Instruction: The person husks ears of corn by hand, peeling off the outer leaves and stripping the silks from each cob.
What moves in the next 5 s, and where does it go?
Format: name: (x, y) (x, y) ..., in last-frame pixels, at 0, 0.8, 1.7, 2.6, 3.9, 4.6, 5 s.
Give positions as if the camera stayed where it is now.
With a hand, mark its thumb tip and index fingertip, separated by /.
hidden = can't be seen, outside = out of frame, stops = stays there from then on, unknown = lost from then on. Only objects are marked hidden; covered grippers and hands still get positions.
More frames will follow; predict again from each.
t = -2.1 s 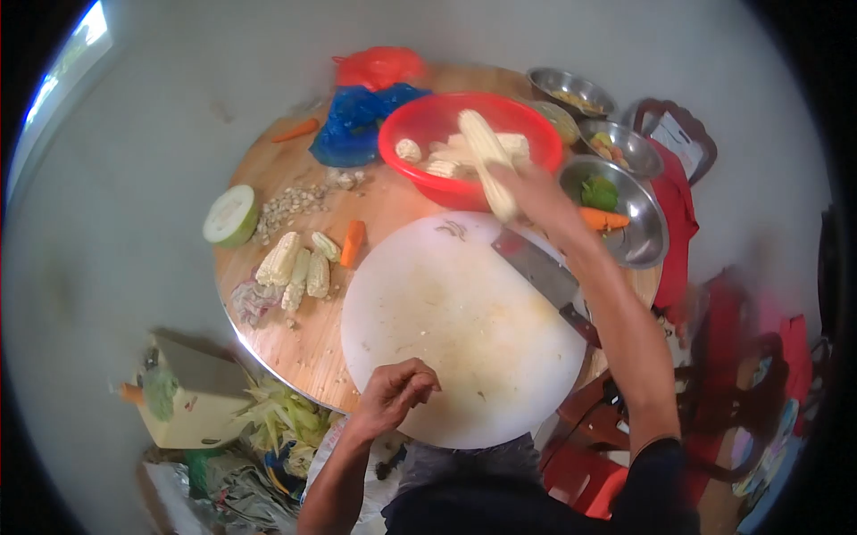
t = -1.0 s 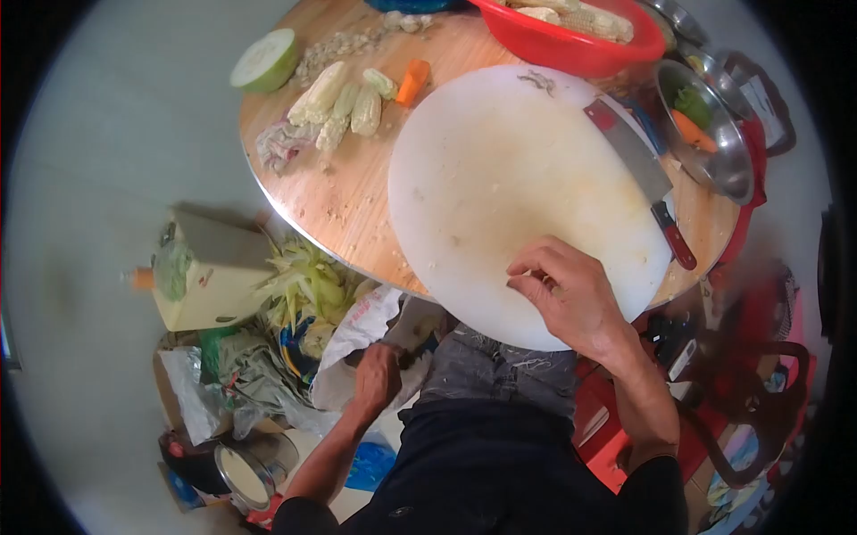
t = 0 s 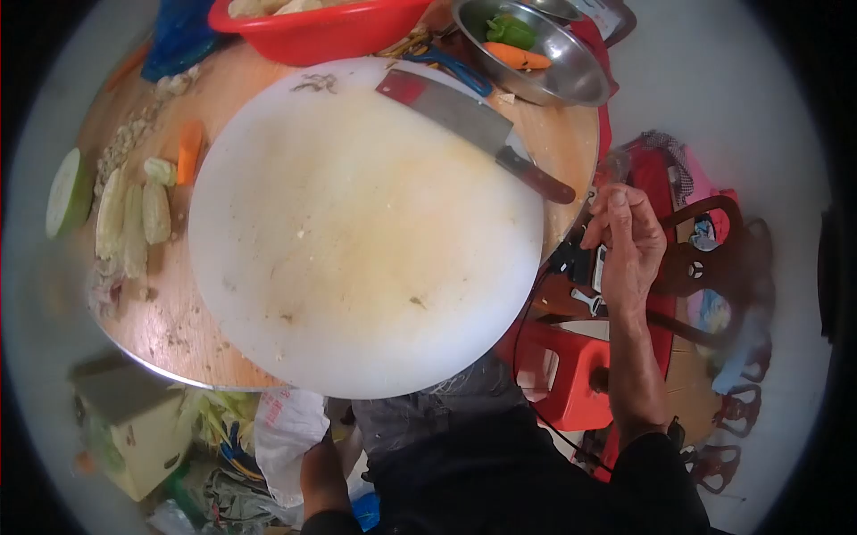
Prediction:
ear of corn with green husk: hidden hidden (238, 480) (329, 263) (462, 229) (362, 246) (227, 250)
left hand: (328, 393)/(321, 378) (329, 391)/(322, 376) (246, 463)/(222, 445) (318, 318)/(327, 296) (526, 250)/(469, 159) (288, 145)/(362, 163) (130, 177)/(195, 142)
right hand: (619, 192)/(601, 197) (571, 193)/(557, 196) (428, 399)/(418, 392) (483, 215)/(484, 255) (532, 127)/(521, 132) (494, 293)/(492, 305) (473, 381)/(472, 382)

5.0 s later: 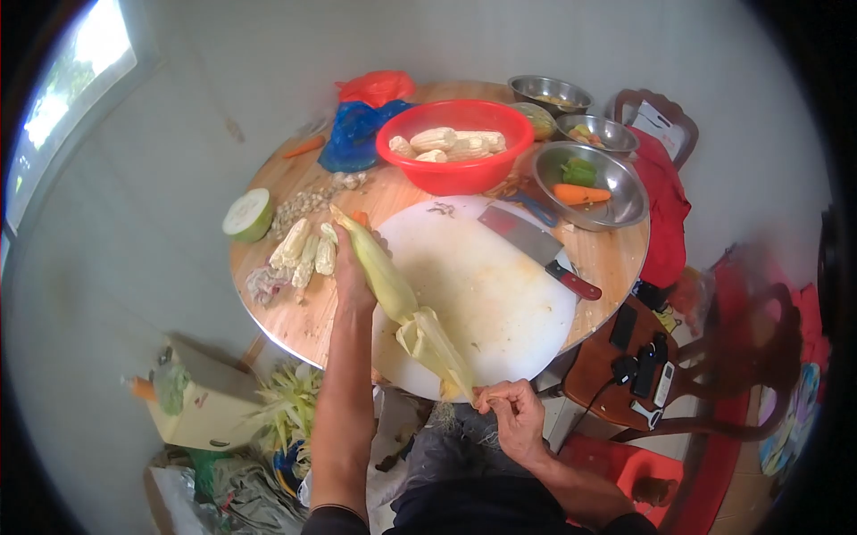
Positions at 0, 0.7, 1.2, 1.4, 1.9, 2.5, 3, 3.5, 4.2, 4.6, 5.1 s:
ear of corn with green husk: (383, 274) (424, 275) (436, 280) (438, 281) (441, 274) (435, 282) (446, 282) (435, 284) (391, 281) (392, 276) (395, 275)
left hand: (337, 225)/(373, 224) (403, 253)/(434, 235) (438, 259)/(437, 237) (428, 255)/(432, 239) (482, 301)/(438, 240) (461, 292)/(426, 244) (469, 293)/(447, 248) (453, 287)/(425, 238) (372, 262)/(387, 230) (384, 246)/(396, 244) (371, 230)/(396, 240)
right hand: (493, 391)/(493, 394) (439, 228)/(436, 222) (455, 236)/(459, 229) (462, 238)/(462, 237) (466, 229)/(453, 231) (465, 240)/(450, 245) (468, 249)/(460, 235) (474, 245)/(467, 239) (459, 295)/(452, 295) (444, 300)/(435, 300) (467, 402)/(465, 404)

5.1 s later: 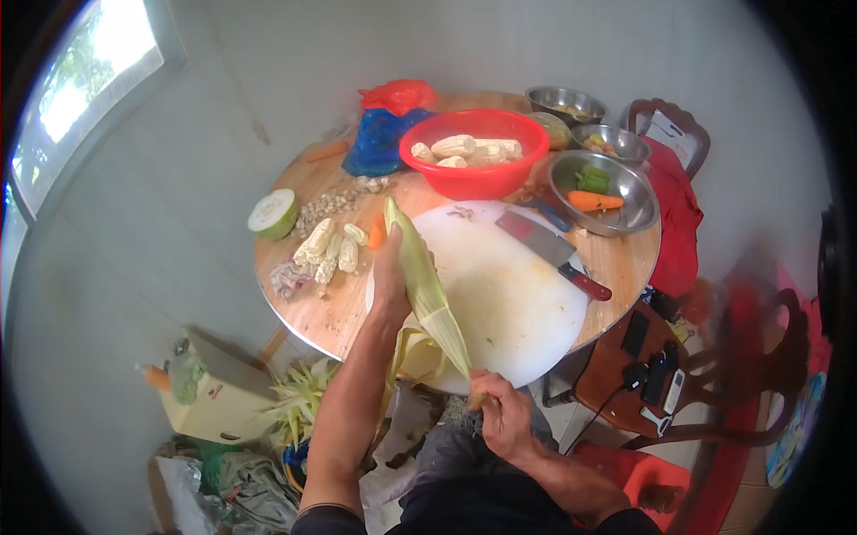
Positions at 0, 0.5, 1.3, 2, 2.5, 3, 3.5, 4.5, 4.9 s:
ear of corn with green husk: (416, 267) (404, 246) (463, 279) (436, 251) (451, 239) (413, 239) (388, 253) (443, 216) (434, 217)
left hand: (395, 227)/(418, 237) (395, 226)/(398, 217) (479, 302)/(463, 251) (438, 257)/(434, 230) (478, 264)/(450, 229) (405, 235)/(411, 226) (372, 219)/(373, 225) (469, 229)/(447, 197) (464, 237)/(443, 198)
right hand: (480, 390)/(478, 392) (465, 381)/(463, 368) (493, 267)/(489, 258) (476, 239)/(469, 236) (467, 221)/(458, 220) (510, 234)/(497, 238) (486, 315)/(483, 340) (454, 210)/(454, 203) (451, 205)/(450, 201)

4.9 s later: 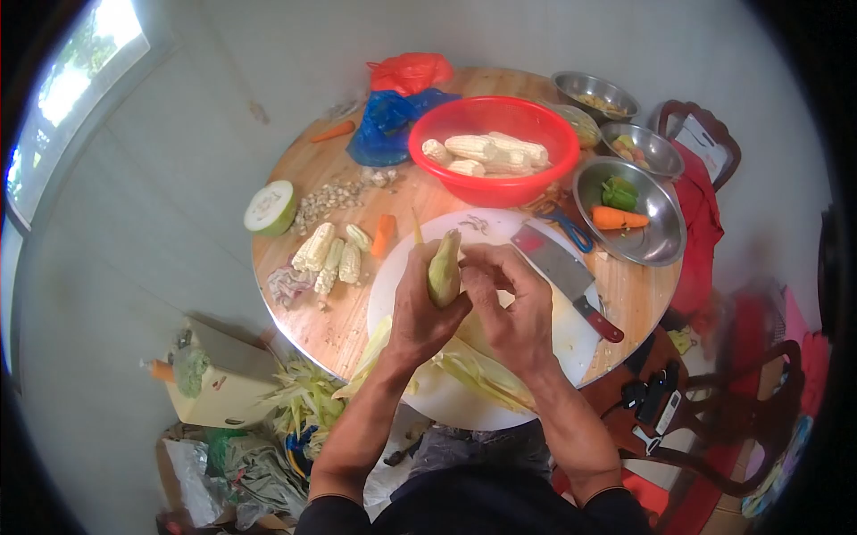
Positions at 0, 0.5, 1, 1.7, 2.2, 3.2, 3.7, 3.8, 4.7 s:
ear of corn with green husk: (443, 274) (456, 280) (428, 271) (408, 266) (451, 262) (459, 268) (433, 275) (439, 276) (409, 283)
left hand: (476, 289)/(455, 244) (493, 314)/(463, 250) (439, 265)/(432, 238) (413, 262)/(412, 226) (478, 282)/(452, 237) (463, 286)/(456, 248) (432, 277)/(428, 244) (439, 279)/(434, 244) (394, 263)/(397, 235)
right hand: (465, 274)/(464, 262) (475, 258)/(468, 256) (496, 267)/(480, 272) (468, 321)/(464, 311) (446, 269)/(464, 259) (477, 263)/(482, 254) (471, 267)/(469, 255) (452, 269)/(458, 252) (459, 356)/(461, 355)

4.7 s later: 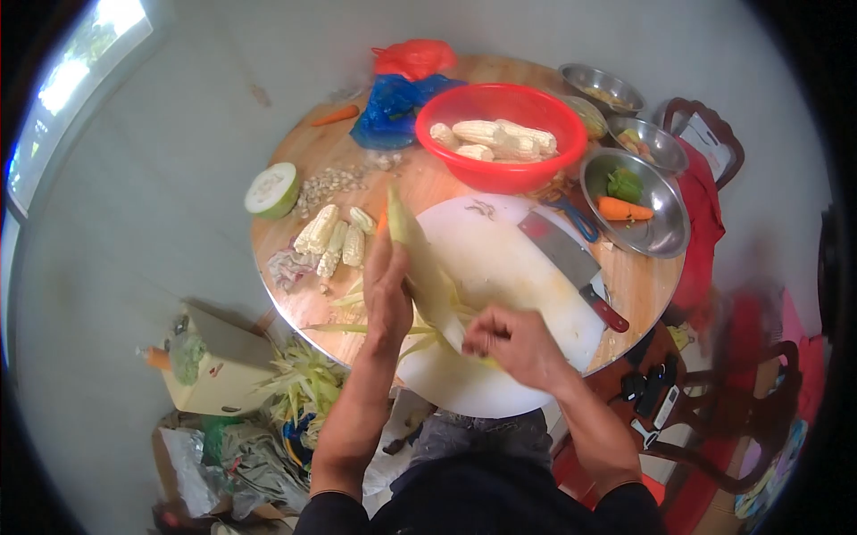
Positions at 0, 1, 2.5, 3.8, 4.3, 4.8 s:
ear of corn with green husk: (419, 263) (440, 248) (410, 253) (462, 250) (459, 250) (449, 249)
left hand: (404, 243)/(407, 215) (436, 263)/(434, 233) (394, 236)/(401, 206) (469, 261)/(460, 227) (450, 254)/(453, 216) (462, 256)/(448, 224)
right hand: (468, 339)/(470, 339) (460, 247)/(459, 236) (507, 350)/(504, 356) (490, 229)/(484, 224) (494, 218)/(484, 223) (472, 229)/(465, 225)

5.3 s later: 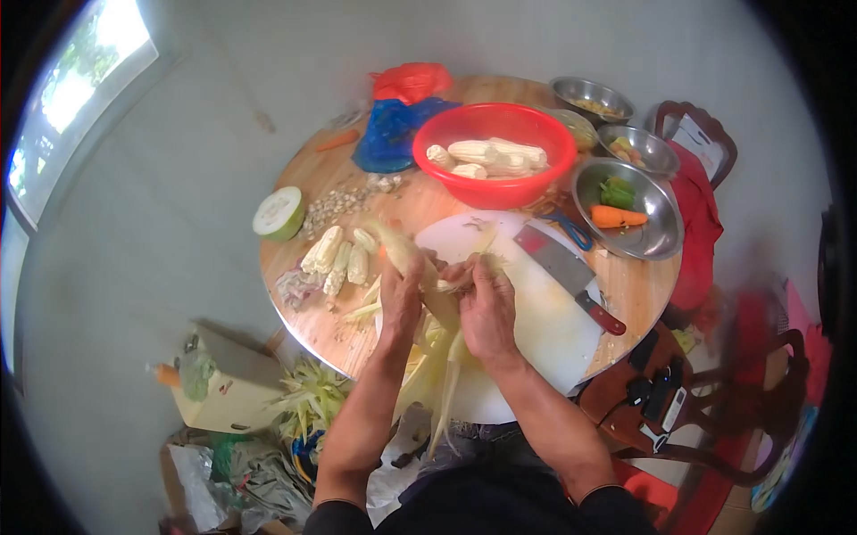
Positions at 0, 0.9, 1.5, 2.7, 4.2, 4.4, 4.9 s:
ear of corn with green husk: (416, 272) (421, 252) (460, 250) (461, 255) (430, 251) (433, 256) (448, 272)
left hand: (407, 252)/(412, 232) (432, 244)/(424, 224) (486, 261)/(479, 222) (468, 246)/(469, 227) (402, 223)/(433, 224) (416, 236)/(434, 227) (439, 275)/(443, 242)
right hand: (481, 256)/(465, 267) (483, 311)/(473, 328) (478, 212)/(476, 211) (500, 227)/(494, 229) (485, 364)/(469, 357) (508, 371)/(470, 346) (455, 261)/(454, 249)

